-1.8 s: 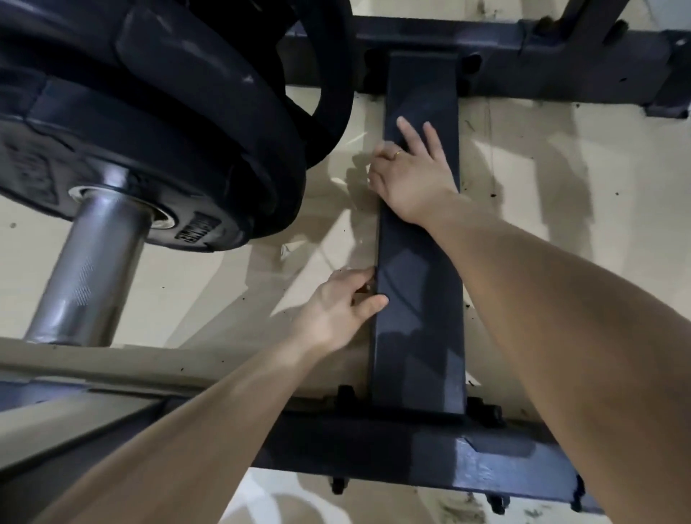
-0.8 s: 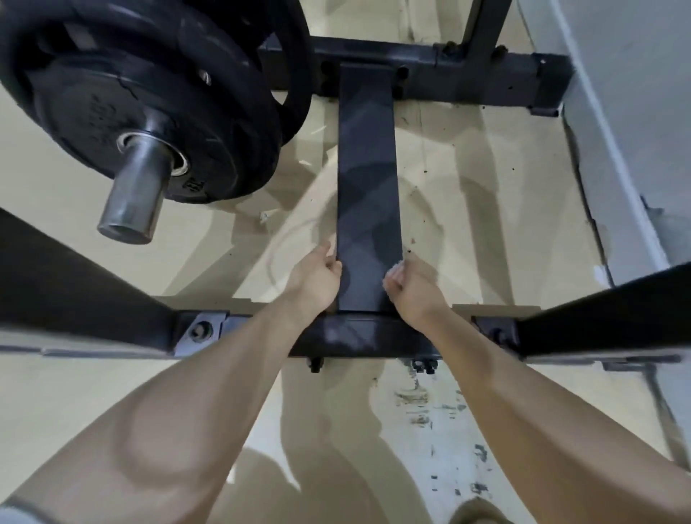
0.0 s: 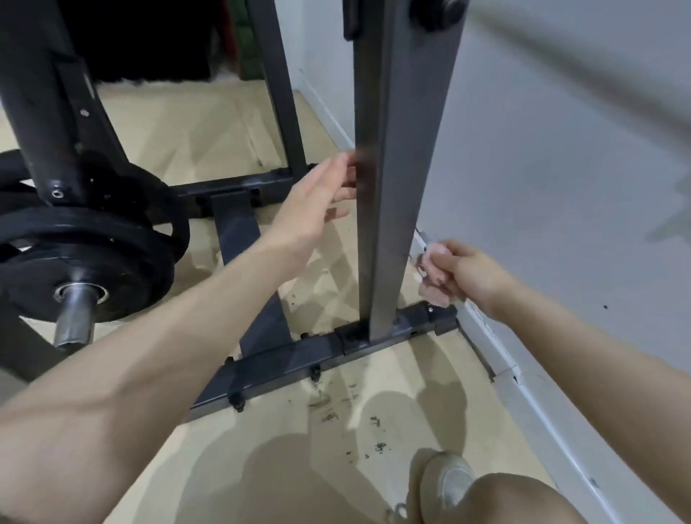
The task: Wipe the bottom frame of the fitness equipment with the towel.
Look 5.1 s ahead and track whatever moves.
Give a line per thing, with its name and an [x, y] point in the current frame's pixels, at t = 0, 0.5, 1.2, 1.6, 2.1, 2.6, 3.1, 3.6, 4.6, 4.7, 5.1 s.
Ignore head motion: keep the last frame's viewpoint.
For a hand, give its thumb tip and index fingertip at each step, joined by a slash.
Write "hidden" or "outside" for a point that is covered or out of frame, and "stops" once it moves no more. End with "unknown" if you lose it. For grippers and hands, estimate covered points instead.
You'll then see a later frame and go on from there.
small pink towel: [434, 274] [424, 188] hidden hidden outside outside outside outside outside outside outside
left hand: [341, 155]/[368, 157] [369, 174]/[384, 153] unknown
right hand: [432, 260]/[436, 272] [406, 142]/[401, 163] unknown

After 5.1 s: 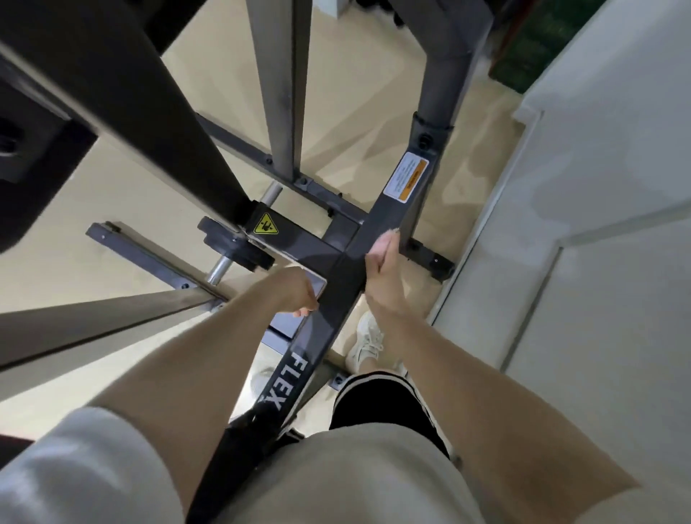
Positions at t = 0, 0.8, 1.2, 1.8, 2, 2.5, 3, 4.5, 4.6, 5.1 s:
small pink towel: [381, 246] [398, 187] [399, 165] [356, 227] [364, 215] [402, 203] [408, 211] [373, 208] [397, 193] [360, 258]
left hand: [313, 302]/[308, 312] [354, 244]/[357, 224] [367, 218]/[370, 213] [323, 240]/[327, 237] [322, 269]/[327, 242] [360, 240]/[366, 208] [371, 234]/[374, 199] [317, 272]/[318, 240] [298, 269]/[315, 233] [269, 258]/[305, 231]
right hand: [371, 258]/[375, 245] [400, 205]/[398, 182] [400, 176]/[394, 154] [350, 255]/[351, 252] [368, 219]/[370, 218] [397, 223]/[396, 201] [397, 209]/[396, 212] [346, 231]/[360, 240] [359, 217]/[365, 217] [341, 288]/[321, 255]

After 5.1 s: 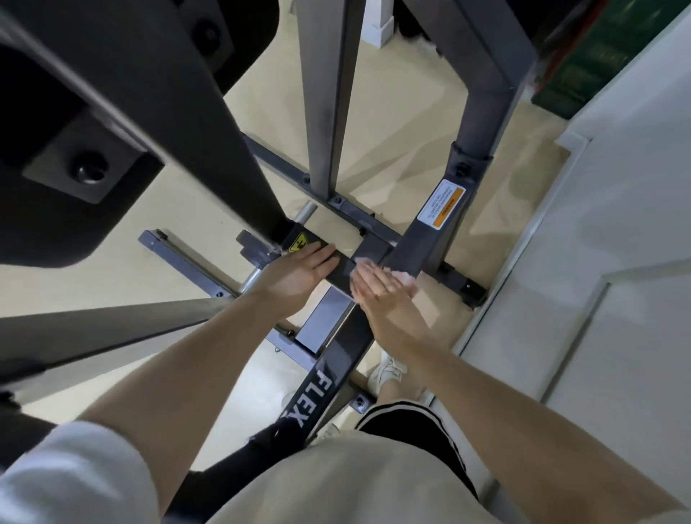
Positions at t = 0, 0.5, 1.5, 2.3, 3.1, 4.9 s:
small pink towel: [391, 278] [338, 340] [404, 271] [419, 260] [368, 317] [314, 252]
left hand: [303, 273]/[339, 249] [276, 304]/[315, 286] [359, 281]/[396, 252] [386, 306]/[406, 240] [321, 315]/[341, 273] [271, 324]/[283, 309]
right hand: [371, 306]/[353, 272] [308, 374]/[306, 379] [385, 283]/[419, 263] [405, 270]/[430, 247] [365, 336]/[376, 305] [329, 289]/[317, 293]

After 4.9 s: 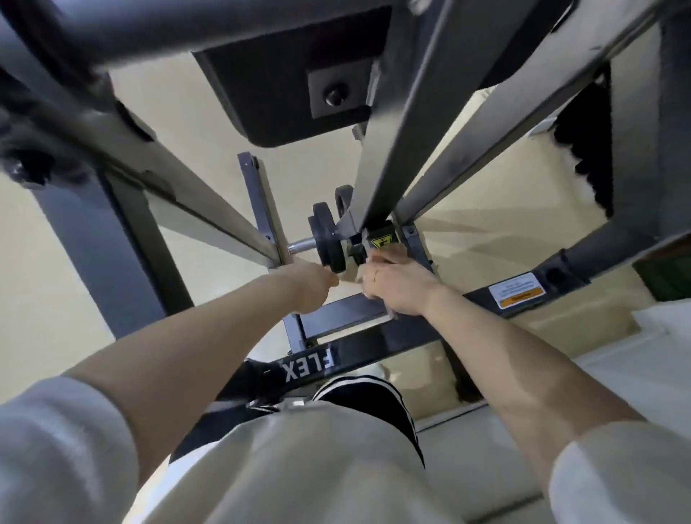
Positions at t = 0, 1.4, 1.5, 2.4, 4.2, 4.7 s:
small pink towel: [387, 255] [401, 277] [403, 259] [413, 266] [406, 190] [412, 176]
left hand: [319, 285]/[332, 280] [373, 277]/[377, 248] [365, 275]/[371, 246] [378, 270]/[385, 245] [357, 203]/[378, 177] [353, 201]/[379, 171]
right hand: [378, 292]/[364, 288] [413, 302]/[375, 280] [414, 290]/[402, 253] [405, 253]/[403, 273] [409, 197]/[408, 166] [428, 159]/[407, 150]

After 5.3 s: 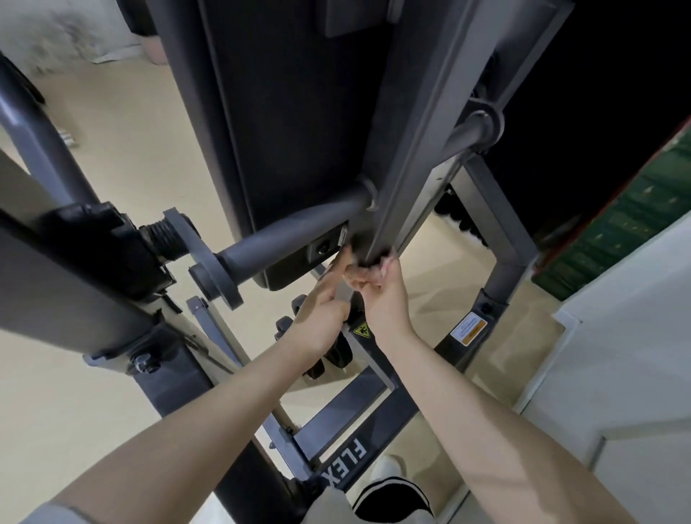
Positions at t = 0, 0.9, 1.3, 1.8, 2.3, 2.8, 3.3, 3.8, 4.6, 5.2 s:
small pink towel: [367, 274] [404, 188] [484, 62] [494, 5] outside [400, 207] [401, 185] [484, 203] [465, 166] [428, 176]
left hand: [350, 305]/[358, 255] [329, 260]/[369, 211] [430, 99]/outside [428, 57]/outside [366, 63]/outside [278, 188]/[327, 187] [341, 188]/[359, 145] [412, 226]/[424, 181] [403, 196]/[421, 131] [396, 198]/[420, 133]
right hand: [362, 281]/[369, 262] [383, 152]/[428, 131] [403, 138]/[480, 31] [446, 36]/outside [421, 10]/outside [403, 214]/[382, 200] [373, 202]/[369, 196] [517, 155]/[507, 160] [412, 159]/[396, 156] [438, 167]/[430, 133]

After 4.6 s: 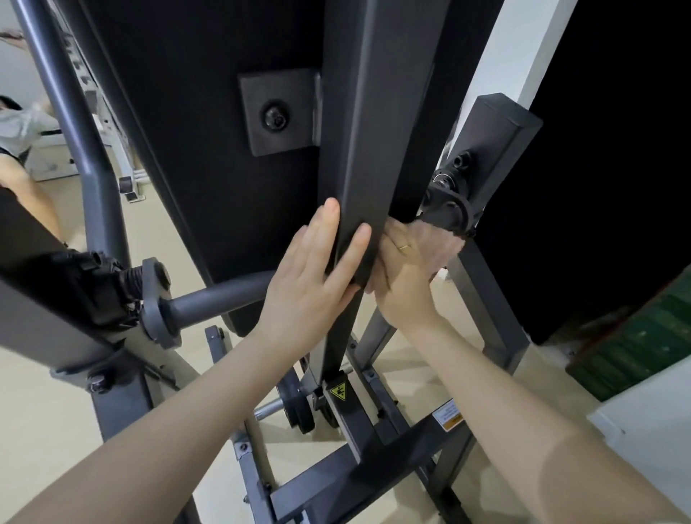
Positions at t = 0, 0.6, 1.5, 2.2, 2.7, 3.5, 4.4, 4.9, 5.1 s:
small pink towel: [426, 248] [399, 252] [377, 289] [282, 301] [289, 281] [336, 349] [353, 381] [343, 358] [341, 352]
left hand: [352, 270]/[359, 220] [348, 270]/[357, 221] [296, 320]/[323, 265] [178, 346]/[175, 305] [182, 341]/[179, 305] [232, 392]/[266, 354] [279, 360]/[301, 315] [306, 367]/[324, 309] [301, 363]/[321, 307]
right hand: [376, 236]/[365, 231] [408, 245]/[403, 214] [397, 264]/[390, 231] [294, 293]/[293, 257] [280, 300]/[289, 255] [332, 329]/[327, 312] [364, 376]/[349, 353] [352, 334]/[342, 343] [350, 331]/[332, 315]

